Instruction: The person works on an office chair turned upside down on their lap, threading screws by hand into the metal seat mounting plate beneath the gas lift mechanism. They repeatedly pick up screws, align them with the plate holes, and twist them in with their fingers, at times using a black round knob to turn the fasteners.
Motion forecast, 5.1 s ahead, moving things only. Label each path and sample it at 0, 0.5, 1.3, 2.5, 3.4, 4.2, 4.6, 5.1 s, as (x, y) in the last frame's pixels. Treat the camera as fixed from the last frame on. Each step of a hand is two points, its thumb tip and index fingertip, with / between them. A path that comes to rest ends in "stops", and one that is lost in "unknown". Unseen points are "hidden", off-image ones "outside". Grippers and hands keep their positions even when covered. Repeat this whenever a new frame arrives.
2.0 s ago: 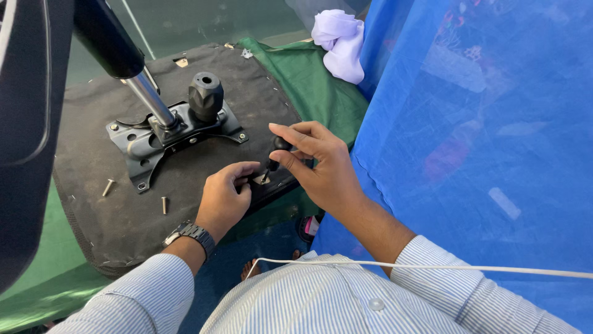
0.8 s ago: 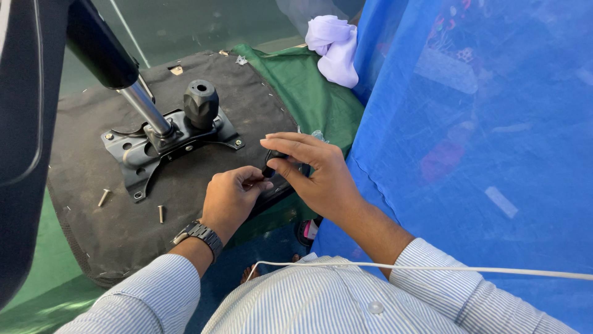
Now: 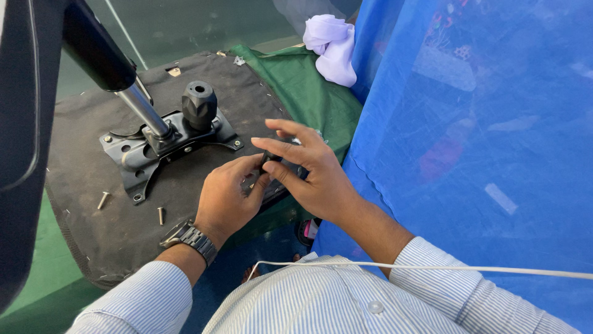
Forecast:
left hand: (273, 176)/(267, 155) (283, 178)/(263, 161) (274, 180)/(257, 170) (281, 185)/(268, 161) (262, 200)/(255, 185) (263, 200)/(255, 193) (269, 204)/(257, 191) (267, 197)/(255, 193)
right hand: (268, 167)/(255, 142) (274, 162)/(261, 138) (272, 173)/(260, 145) (268, 168)/(256, 144) (265, 176)/(251, 145) (268, 180)/(256, 153) (276, 178)/(259, 151) (274, 178)/(261, 155)

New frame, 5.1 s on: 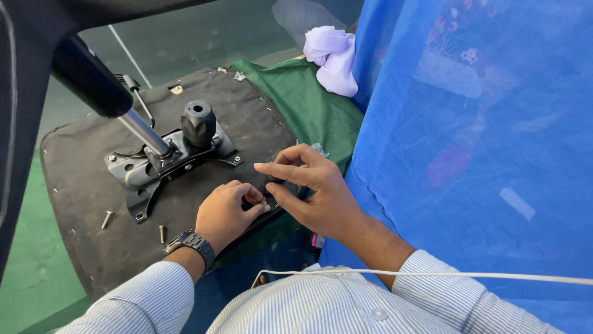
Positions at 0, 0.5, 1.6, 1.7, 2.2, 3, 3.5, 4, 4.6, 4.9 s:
black-handled screwdriver: (271, 185) (272, 184) (277, 185) (279, 183) (277, 182) (281, 178) (287, 174) (283, 176) stops
small metal screw: (264, 202) (264, 204) (267, 203) (266, 204) (276, 204) stops
left hand: (269, 207)/(258, 203) (266, 213)/(254, 205) (272, 212)/(256, 207) (276, 214)/(260, 207) (275, 180)/(272, 134) (286, 182)/(273, 156) (295, 189)/(280, 165) (289, 188)/(283, 165) (289, 190)/(283, 168) (289, 194)/(281, 169)
right hand: (271, 189)/(257, 167) (271, 192)/(259, 166) (278, 186)/(269, 167) (280, 178)/(271, 159) (282, 181)/(271, 156) (280, 180)/(276, 153) (280, 181)/(279, 153) (280, 183)/(275, 156) (284, 183)/(276, 157) (278, 181)/(274, 158)

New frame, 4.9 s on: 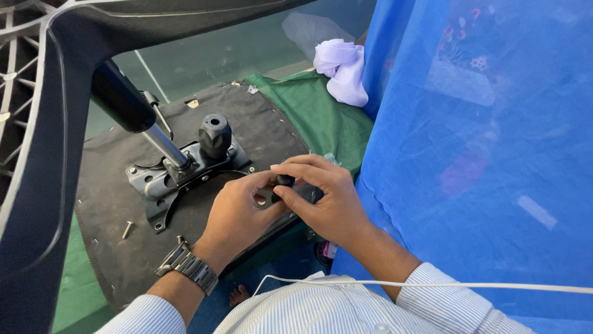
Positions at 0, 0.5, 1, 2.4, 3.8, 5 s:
left hand: (290, 205)/(283, 180) (287, 199)/(276, 182) (279, 198)/(270, 179) (278, 202)/(274, 185) (285, 200)/(277, 181) (288, 203)/(281, 184)
right hand: (279, 192)/(275, 170) (268, 190)/(263, 168) (269, 193)/(265, 167) (273, 192)/(261, 167) (278, 187)/(271, 164) (277, 192)/(270, 175)

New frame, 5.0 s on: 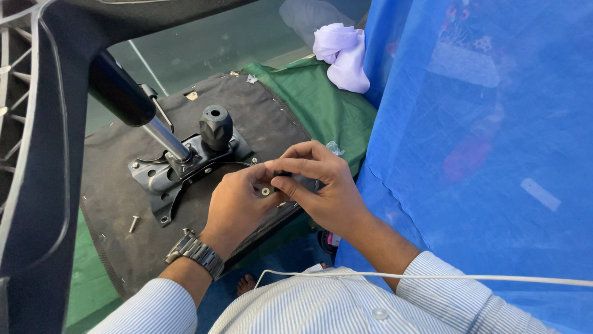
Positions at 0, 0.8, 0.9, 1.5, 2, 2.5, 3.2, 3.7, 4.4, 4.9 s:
black-handled screwdriver: (282, 179) (271, 179) (267, 180) (263, 179) (273, 181) (282, 179) (286, 175) (287, 180) (285, 177) (282, 177)
left hand: (288, 193)/(281, 174) (282, 195)/(259, 186) (282, 194)/(260, 181) (277, 195)/(258, 183) (285, 195)/(269, 184) (292, 192)/(276, 174) (297, 195)/(279, 177) (292, 192)/(283, 175) (289, 194)/(285, 177) (291, 194)/(272, 186)
right hand: (276, 182)/(268, 165) (275, 183)/(259, 160) (275, 184)/(258, 161) (267, 185)/(249, 161) (273, 182)/(259, 164) (278, 178)/(269, 160) (288, 179)/(279, 150) (284, 185)/(274, 166) (286, 183)/(274, 164) (284, 182)/(273, 154)

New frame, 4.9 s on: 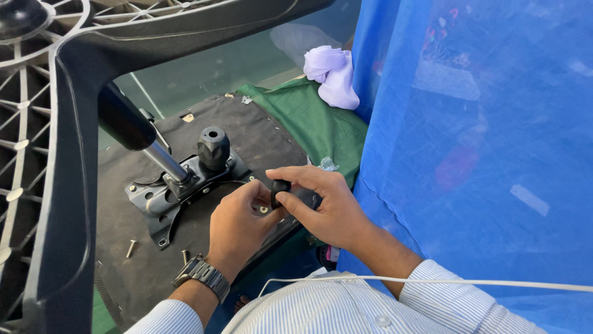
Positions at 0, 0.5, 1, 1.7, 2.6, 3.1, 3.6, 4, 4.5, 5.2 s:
left hand: (289, 210)/(270, 203) (285, 206)/(275, 184) (290, 205)/(273, 185) (292, 206)/(277, 189) (290, 205)/(278, 190) (291, 208)/(276, 195) (295, 206)/(283, 194) (297, 207)/(285, 190) (295, 208)/(285, 193) (293, 210)/(282, 196)
right hand: (282, 199)/(270, 172) (281, 198)/(265, 171) (278, 199)/(275, 175) (277, 202)/(274, 178) (278, 202)/(271, 177) (275, 207)/(271, 182) (286, 199)/(272, 178) (284, 201)/(278, 178) (279, 205)/(277, 182) (283, 204)/(278, 183)

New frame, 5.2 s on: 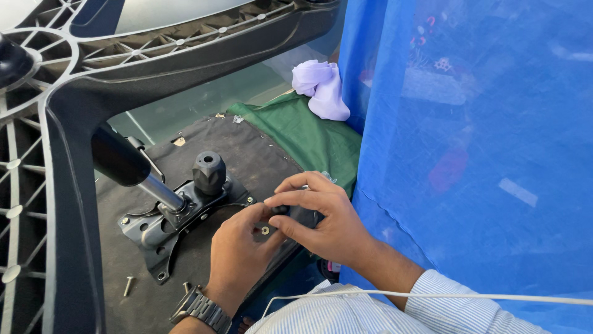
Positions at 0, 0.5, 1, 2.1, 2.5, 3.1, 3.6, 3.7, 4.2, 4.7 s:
left hand: (288, 227)/(276, 213) (290, 226)/(278, 206) (289, 224)/(275, 205) (287, 224)/(275, 210) (291, 224)/(281, 201) (291, 226)/(279, 204) (292, 226)/(278, 210) (294, 227)/(280, 208) (292, 225)/(277, 210) (293, 224)/(280, 199)
right hand: (276, 224)/(270, 203) (281, 218)/(270, 198) (278, 220)/(269, 202) (274, 225)/(267, 201) (285, 215)/(272, 194) (287, 216)/(273, 196) (279, 221)/(272, 203) (279, 219)/(271, 203) (277, 224)/(271, 204) (286, 218)/(274, 199)

